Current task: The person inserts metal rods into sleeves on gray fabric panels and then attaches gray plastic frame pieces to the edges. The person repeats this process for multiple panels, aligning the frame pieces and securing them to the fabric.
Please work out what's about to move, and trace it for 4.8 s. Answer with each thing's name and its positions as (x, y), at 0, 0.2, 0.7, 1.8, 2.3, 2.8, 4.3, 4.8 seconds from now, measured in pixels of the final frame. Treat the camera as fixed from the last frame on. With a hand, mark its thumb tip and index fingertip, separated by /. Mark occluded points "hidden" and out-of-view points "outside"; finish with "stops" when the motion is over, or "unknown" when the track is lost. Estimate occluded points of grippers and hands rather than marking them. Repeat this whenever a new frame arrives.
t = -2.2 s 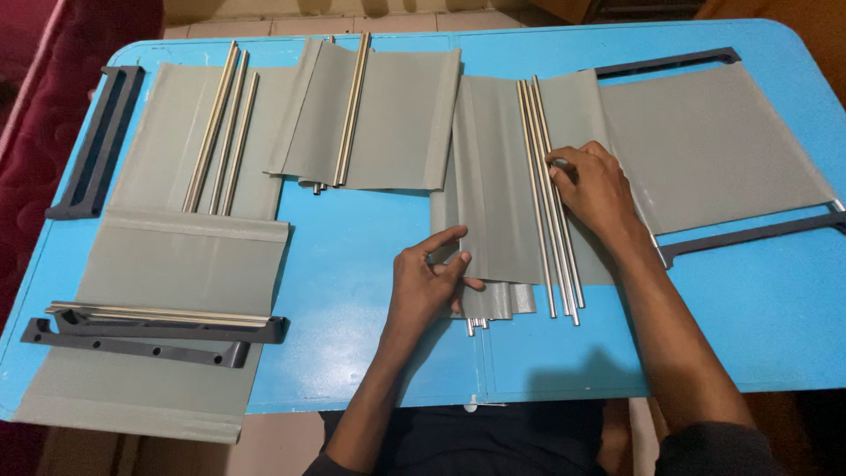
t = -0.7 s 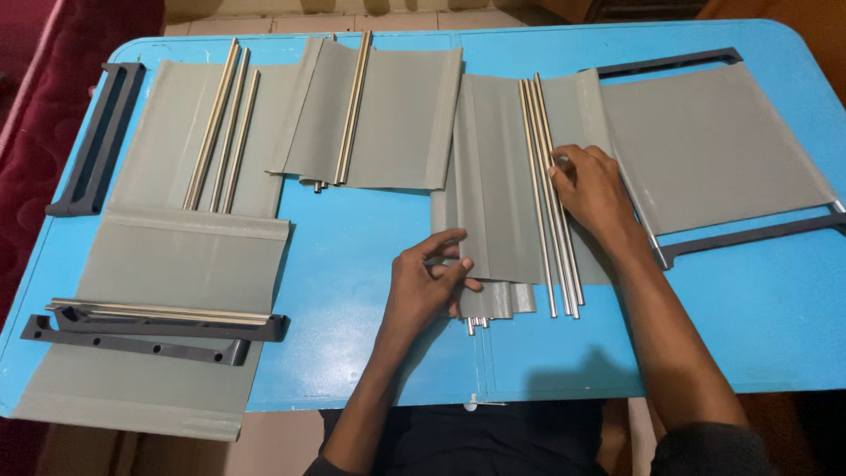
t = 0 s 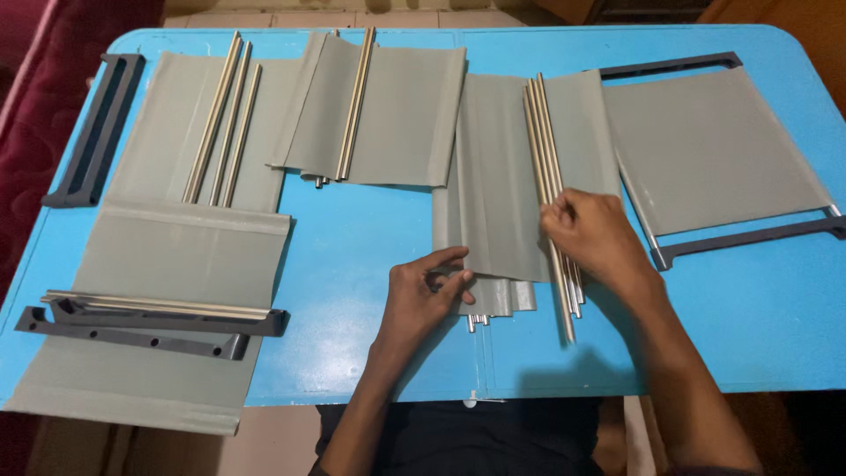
metal rod: (550, 214) (554, 249) (561, 251) (664, 183) (563, 323) (552, 334) (521, 334) (492, 334)
gray fabric panel: (535, 176) (534, 174) (545, 167) (553, 165) (557, 147) stops
left hand: (469, 275)/(465, 251) (470, 266)/(467, 242) (478, 254)/(477, 231) (476, 241)/(475, 217) (473, 202)/(474, 180) (470, 198)/(468, 169) (474, 187)/(471, 176) (475, 188)/(470, 180)
right hand: (552, 214)/(566, 231) (556, 261)/(554, 276) (575, 296)/(558, 257) (715, 153)/(680, 169) (547, 283)/(555, 318) (536, 300)/(549, 336) (506, 276)/(505, 311) (480, 244)/(484, 273)

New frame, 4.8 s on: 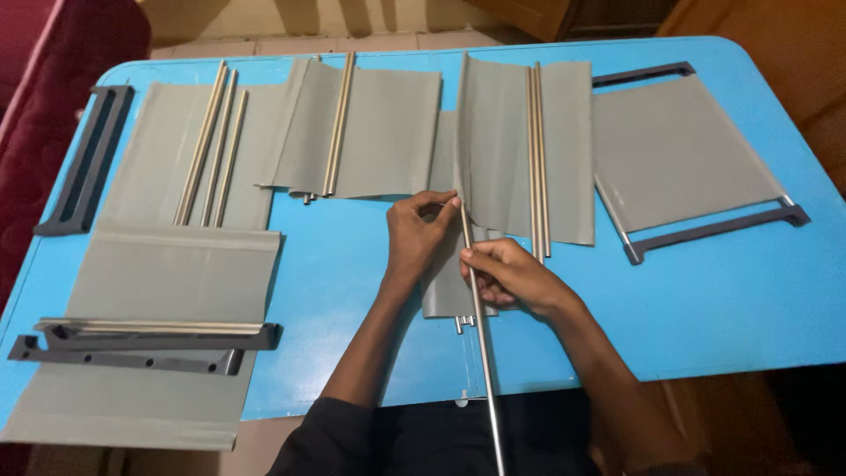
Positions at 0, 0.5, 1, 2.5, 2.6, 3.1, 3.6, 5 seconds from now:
metal rod: (481, 337) (482, 323) (481, 313) (479, 238) (477, 231) (477, 204) (478, 190) (477, 159)
left hand: (457, 198)/(452, 191) (474, 193)/(459, 206) (474, 208)/(467, 194) (479, 210)/(473, 204) stops
right hand: (464, 251)/(470, 278) (473, 252)/(477, 276) (478, 231)/(474, 256) (480, 239)/(478, 267) (476, 253)/(477, 277) (473, 261)/(478, 283) (472, 277)/(481, 289) (477, 252)/(476, 274)

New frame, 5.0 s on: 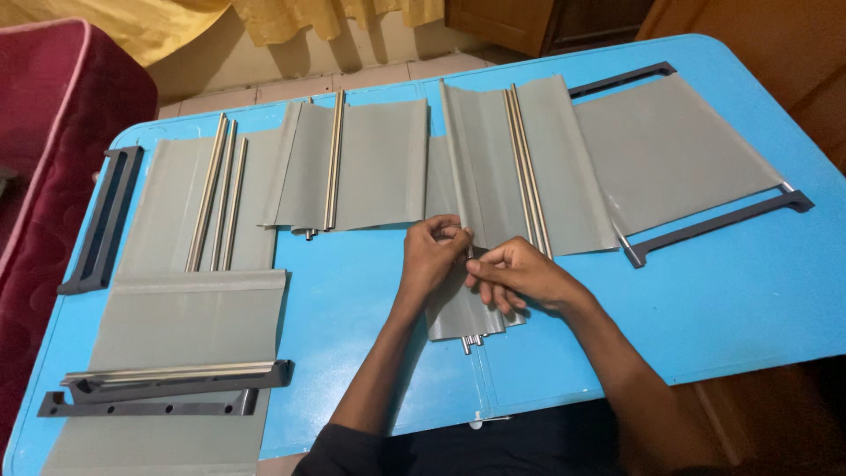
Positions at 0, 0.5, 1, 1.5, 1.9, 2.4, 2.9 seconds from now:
metal rod: (459, 178) (441, 192) (428, 210) stops
gray fabric panel: (524, 167) (508, 193) (495, 216) (494, 212) (491, 217) (491, 210) (485, 193)
metal rod: (533, 176) (527, 201) (518, 226) (530, 226) (616, 269) (610, 306) (660, 314)
left hand: (468, 231)/(459, 221) (453, 265)/(452, 242) (439, 305)/(434, 278) (477, 297)/(466, 267) (586, 315)/(576, 304) (591, 301)/(583, 296) (581, 261)/(577, 258)
right hand: (470, 266)/(472, 288) (524, 212)/(535, 207) (510, 225)/(526, 213) (527, 212)/(539, 218) (613, 238)/(613, 214) (622, 306)/(617, 250) (653, 278)/(646, 258)

